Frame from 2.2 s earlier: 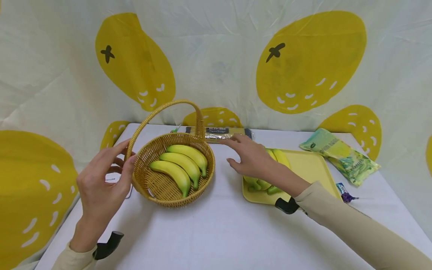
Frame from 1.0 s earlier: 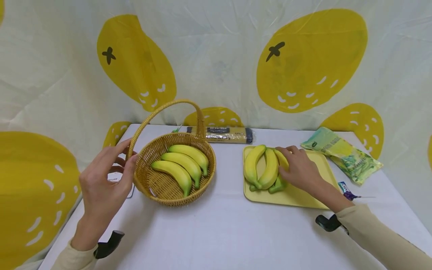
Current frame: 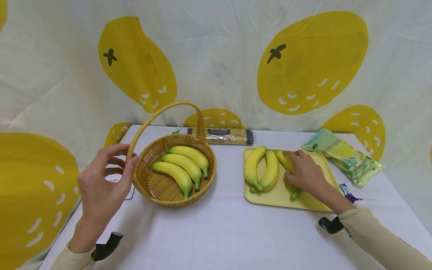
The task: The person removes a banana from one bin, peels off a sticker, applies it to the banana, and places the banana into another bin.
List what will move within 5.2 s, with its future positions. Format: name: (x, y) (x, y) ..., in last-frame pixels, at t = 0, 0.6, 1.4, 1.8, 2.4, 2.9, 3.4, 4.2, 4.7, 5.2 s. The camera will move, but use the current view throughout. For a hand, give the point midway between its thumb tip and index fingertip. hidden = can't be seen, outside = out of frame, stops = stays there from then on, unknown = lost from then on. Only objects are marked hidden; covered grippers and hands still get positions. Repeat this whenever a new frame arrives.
yellow banana with green stem: (290, 167) (291, 163) (277, 155) (266, 151) (241, 147) (214, 149) (191, 149) (165, 169) (162, 172) (162, 173)
right hand: (291, 163) (294, 157) (277, 149) (266, 144) (241, 142) (212, 143) (189, 144) (163, 165) (160, 173) (162, 169)

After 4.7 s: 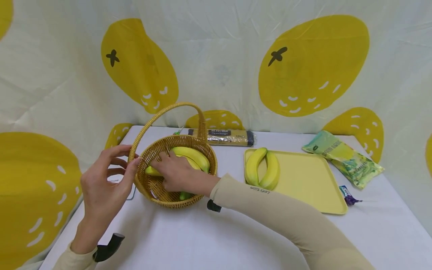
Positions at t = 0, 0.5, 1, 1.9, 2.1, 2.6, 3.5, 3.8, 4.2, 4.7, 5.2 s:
yellow banana with green stem: (272, 171) (272, 171) (272, 171) hidden hidden (273, 169) (278, 171) (282, 171) (289, 169) (290, 166) (282, 160)
right hand: (161, 174) (164, 170) (183, 166) (241, 155) (253, 156) (274, 160) (281, 165) (287, 165) (294, 165) (294, 161) (286, 155)

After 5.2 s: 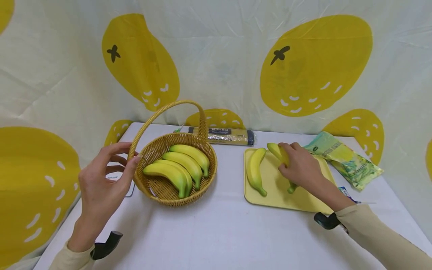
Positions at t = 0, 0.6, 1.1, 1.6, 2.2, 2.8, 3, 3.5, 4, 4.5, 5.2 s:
yellow banana with green stem: (283, 160) (271, 153) (253, 148) (232, 143) (209, 144) (192, 149) (190, 150) (187, 154) (189, 154) (194, 155) (194, 155)
right hand: (287, 155) (272, 148) (255, 143) (233, 138) (208, 139) (190, 144) (189, 145) (188, 149) (191, 148) (207, 145) (234, 151)

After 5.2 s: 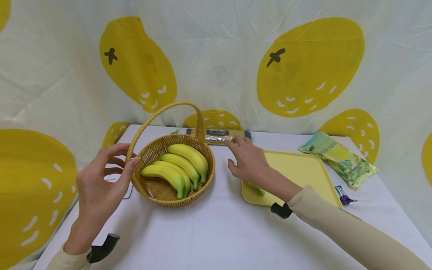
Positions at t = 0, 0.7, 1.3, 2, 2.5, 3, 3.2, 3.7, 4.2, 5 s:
yellow banana with green stem: (252, 181) (252, 181) (256, 169) (271, 169) (277, 168) (278, 167) (278, 167) (278, 167) (275, 162) (265, 156)
right hand: (231, 151) (250, 157) (253, 162) (277, 166) (284, 166) (285, 166) (285, 166) (284, 167) (281, 162) (268, 153)

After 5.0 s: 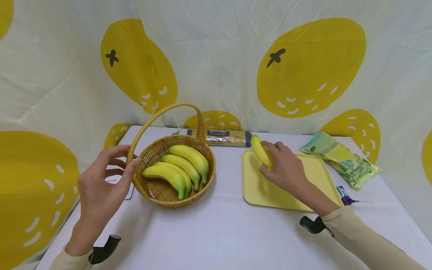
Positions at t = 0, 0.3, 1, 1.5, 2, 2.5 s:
yellow banana with green stem: (265, 156) (257, 153) (221, 146) (193, 151) (178, 157) (176, 162)
right hand: (268, 153) (259, 149) (223, 144) (197, 149) (182, 155) (178, 157)

